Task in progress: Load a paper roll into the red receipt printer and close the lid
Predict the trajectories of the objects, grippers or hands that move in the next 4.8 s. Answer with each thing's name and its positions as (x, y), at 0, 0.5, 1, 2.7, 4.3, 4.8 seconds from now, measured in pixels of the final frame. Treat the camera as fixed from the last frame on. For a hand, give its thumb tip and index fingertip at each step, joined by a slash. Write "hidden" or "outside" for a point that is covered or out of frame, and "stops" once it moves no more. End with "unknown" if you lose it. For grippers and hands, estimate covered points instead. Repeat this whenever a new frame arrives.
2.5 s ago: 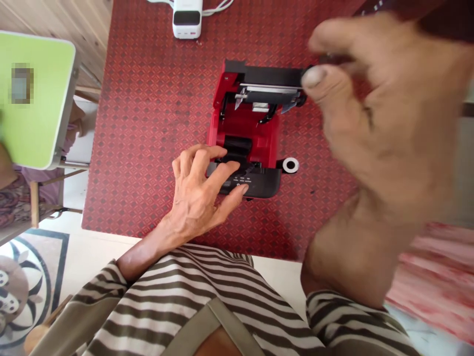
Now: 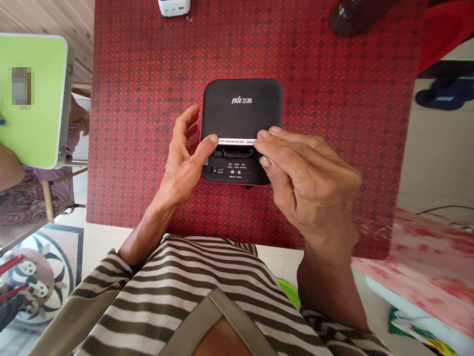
red and black receipt printer: (242, 131) (242, 131) (241, 132) (241, 109) stops
black paper roll with white end: hidden hidden hidden (224, 126) (299, 106) (299, 104)
left hand: (214, 136)/(204, 104) (207, 150)/(202, 119) (205, 155)/(203, 129) (181, 145)/(196, 132) (180, 138)/(200, 134) (179, 138)/(195, 133)
right hand: (263, 161)/(239, 140) (290, 172)/(286, 145) (269, 187)/(269, 166) (233, 125)/(226, 132) (281, 121)/(298, 103) (271, 163)/(279, 144)

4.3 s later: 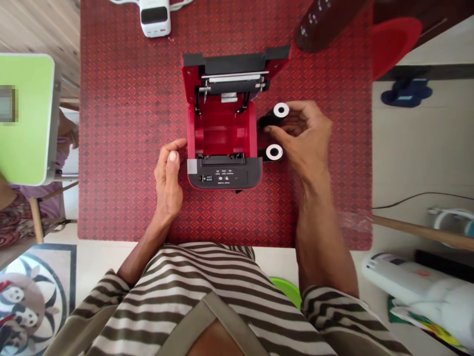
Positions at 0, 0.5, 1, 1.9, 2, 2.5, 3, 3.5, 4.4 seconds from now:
red and black receipt printer: (224, 127) (224, 127) (224, 127) (224, 127) (224, 127) (224, 127) (222, 126) (220, 137) (225, 140)
black paper roll with white end: (272, 153) (272, 154) (272, 144) (212, 136) (213, 138) (213, 135) (216, 137) hidden hidden
left hand: (169, 149)/(188, 144) (167, 150)/(184, 143) (233, 200)/(211, 154) (203, 166)/(209, 167) (202, 164)/(210, 166) (203, 156)/(210, 156) (211, 165)/(219, 170) (216, 173)/(223, 177) (189, 143)/(180, 115)
right hand: (263, 127)/(276, 110) (258, 167)/(263, 148) (262, 155)/(250, 127) (227, 136)/(213, 141) (225, 136)/(213, 141) (218, 134)/(211, 142) (260, 57)/(251, 5) (249, 128)/(226, 124) (249, 169)/(218, 143)

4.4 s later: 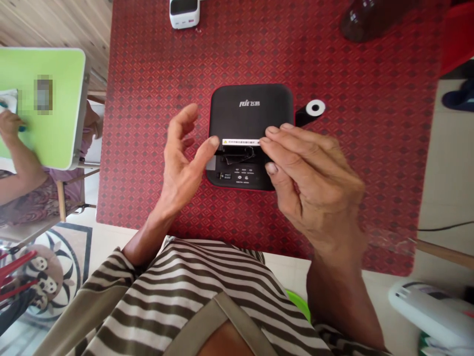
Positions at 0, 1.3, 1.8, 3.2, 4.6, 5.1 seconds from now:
red and black receipt printer: (250, 135) (249, 138) (250, 137) (250, 115) stops
black paper roll with white end: hidden hidden hidden (235, 128) hidden outside
left hand: (209, 137)/(202, 108) (217, 165)/(212, 132) (213, 158)/(210, 134) (211, 164)/(208, 133) (240, 180)/(221, 117) (363, 224)/(315, 184)
right hand: (272, 169)/(241, 139) (286, 181)/(293, 148) (278, 187)/(277, 159) (232, 129)/(228, 134) (333, 138)/(354, 133) (383, 186)/(426, 175)

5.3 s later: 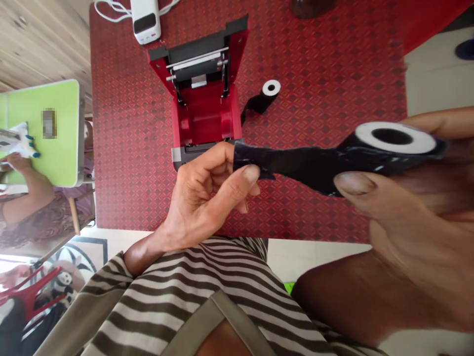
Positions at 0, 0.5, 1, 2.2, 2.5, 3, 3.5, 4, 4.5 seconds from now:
black paper roll with white end: (266, 95) (266, 95) (266, 95) (266, 95) (266, 95) (271, 95) (239, 112) (202, 130) (199, 129)
black paper roll with white end: (387, 153) (410, 159) (382, 165) (272, 138) stops
left hand: (291, 162)/(255, 179) (321, 197)/(261, 204) (276, 192)/(257, 206) (238, 204)/(240, 192) (205, 232)/(226, 208) (165, 204)/(196, 183) (210, 187)/(188, 135) (200, 171)/(198, 155) (183, 159)/(201, 153)
right hand: (316, 162)/(346, 124) (383, 182)/(357, 139) (384, 187)/(326, 152) (261, 152)/(270, 135) (295, 118)/(310, 95) (259, 113)/(268, 98) unknown

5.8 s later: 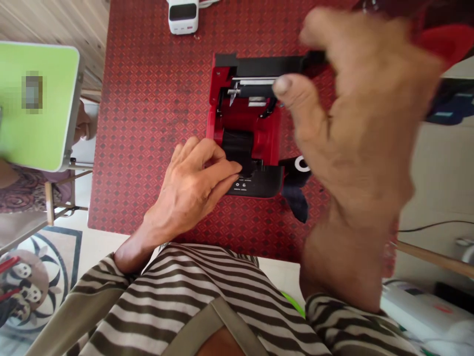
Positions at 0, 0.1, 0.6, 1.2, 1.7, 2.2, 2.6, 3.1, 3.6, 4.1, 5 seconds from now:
red and black receipt printer: (247, 131) (247, 132) (249, 143) (247, 143) (246, 143) (245, 144) (247, 144) (247, 143) (246, 122) stops
black paper roll with white end: (238, 141) (238, 141) (238, 141) (238, 141) (238, 141) (238, 141) (238, 141) (238, 141) (238, 141) (229, 137) (250, 150)
left hand: (234, 169)/(240, 170) (234, 172)/(240, 174) (225, 175)/(238, 176) (216, 148)/(201, 118) (214, 152)/(204, 121) (209, 163)/(202, 130) (214, 168)/(206, 142) (213, 168)/(207, 138) (211, 171)/(206, 141) (213, 181)/(206, 137) (214, 179)/(207, 138)

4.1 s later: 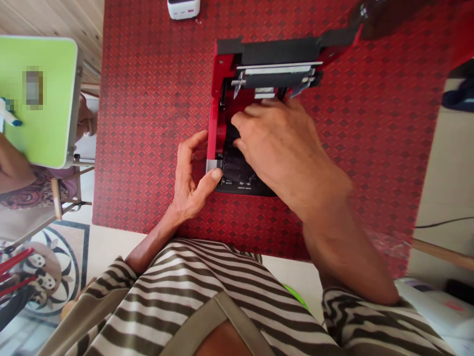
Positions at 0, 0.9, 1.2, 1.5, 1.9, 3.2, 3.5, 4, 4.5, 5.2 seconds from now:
black paper roll with white end: (233, 133) (256, 147) (390, 94) (369, 81) (321, 106) hidden (324, 108) stops
black paper roll with white end: (310, 162) (310, 162) (310, 162) (310, 162) (310, 162) (277, 135) (248, 135) (242, 136) (239, 135) (242, 140)
left hand: (216, 180)/(209, 134) (216, 178)/(209, 135) (216, 177)/(207, 134) (215, 180)/(206, 132) (215, 180)/(209, 133) (237, 202)/(227, 166) (246, 202)/(228, 170) (233, 180)/(223, 147) (233, 165)/(226, 155) (235, 165)/(248, 165)
right hand: (225, 128)/(226, 138) (257, 149)/(253, 140) (342, 109)/(363, 92) (333, 94)/(358, 84) (302, 117)/(321, 99) (277, 153)/(264, 126) (258, 144)/(241, 142) (244, 140)/(231, 140) (242, 137)/(223, 144) (266, 163)/(246, 167)

